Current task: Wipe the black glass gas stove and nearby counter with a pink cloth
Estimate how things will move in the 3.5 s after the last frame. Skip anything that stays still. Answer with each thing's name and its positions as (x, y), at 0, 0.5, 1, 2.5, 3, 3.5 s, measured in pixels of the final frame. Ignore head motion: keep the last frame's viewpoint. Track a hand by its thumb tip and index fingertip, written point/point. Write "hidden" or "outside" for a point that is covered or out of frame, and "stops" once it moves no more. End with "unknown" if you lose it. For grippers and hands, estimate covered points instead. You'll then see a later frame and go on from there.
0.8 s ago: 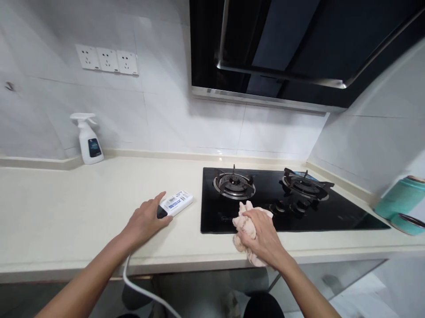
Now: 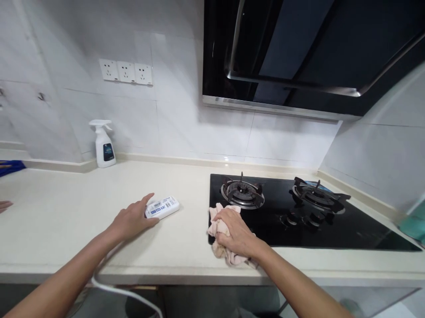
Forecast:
pink cloth: (224, 232) (216, 227) (199, 220) (177, 200) (179, 237) (187, 265)
white power bank with cable: (158, 210) (137, 212) (140, 206) (173, 204) stops
left hand: (156, 217)/(151, 195) (135, 217)/(127, 197) (143, 211)/(138, 193) (135, 191)/(135, 191) unknown
right hand: (222, 236)/(216, 224) (211, 227)/(207, 217) (188, 219)/(187, 209) (168, 202)/(175, 191) (164, 251)/(173, 222) (179, 291)/(178, 254)

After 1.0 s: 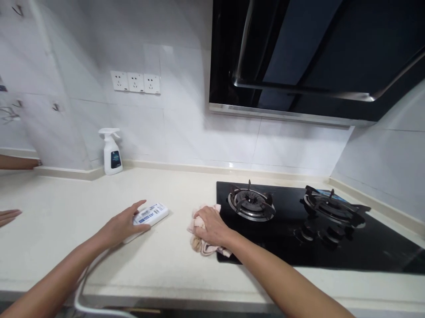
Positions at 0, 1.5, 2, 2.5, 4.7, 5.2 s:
pink cloth: (206, 231) (182, 209) (186, 251) (195, 285) (296, 259) (299, 274)
white power bank with cable: (146, 217) (177, 215) stops
left hand: (149, 222)/(143, 202) (141, 200)/(140, 200) unknown
right hand: (195, 230)/(194, 220) (174, 211)/(181, 199) (170, 267)/(180, 234) (187, 317)/(185, 272) (294, 254)/(293, 238) (303, 277)/(298, 263)

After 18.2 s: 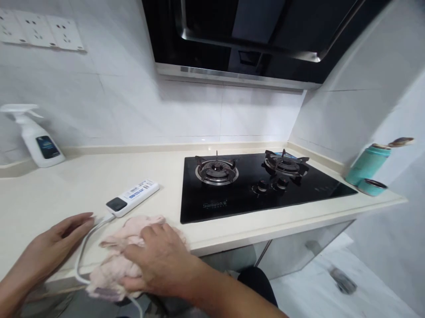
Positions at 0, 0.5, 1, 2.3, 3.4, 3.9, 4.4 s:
pink cloth: (129, 256) (266, 232) (233, 210) (236, 238) (229, 243) (154, 317) (105, 227)
white power bank with cable: (133, 197) (133, 197) (133, 197) (132, 198) (77, 224) stops
left hand: (91, 222)/(91, 219) (93, 223)/(92, 219) (92, 223)/(94, 219) (135, 207)/(123, 187) unknown
right hand: (108, 292)/(123, 253) (266, 223)/(270, 221) (226, 197)/(227, 189) (233, 226)/(233, 225) (222, 233)/(224, 233) (168, 310)/(166, 301) (203, 205)/(198, 200)

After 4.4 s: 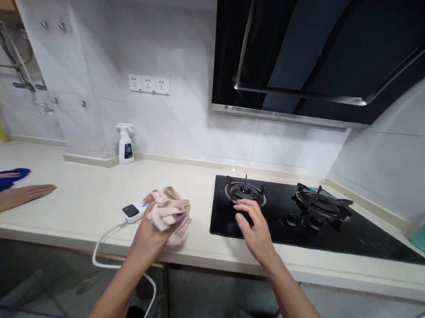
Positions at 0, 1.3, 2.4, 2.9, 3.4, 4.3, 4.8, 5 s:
pink cloth: (168, 215) (196, 187) (176, 174) (182, 187) (191, 204) (202, 206) (209, 190) (210, 182)
left hand: (183, 221)/(177, 208) (213, 187)/(205, 181) (188, 170)/(180, 170) (195, 186)/(187, 180) (206, 206)/(203, 199) (205, 196)/(207, 200) (221, 190)/(218, 184) (222, 183)/(218, 177)

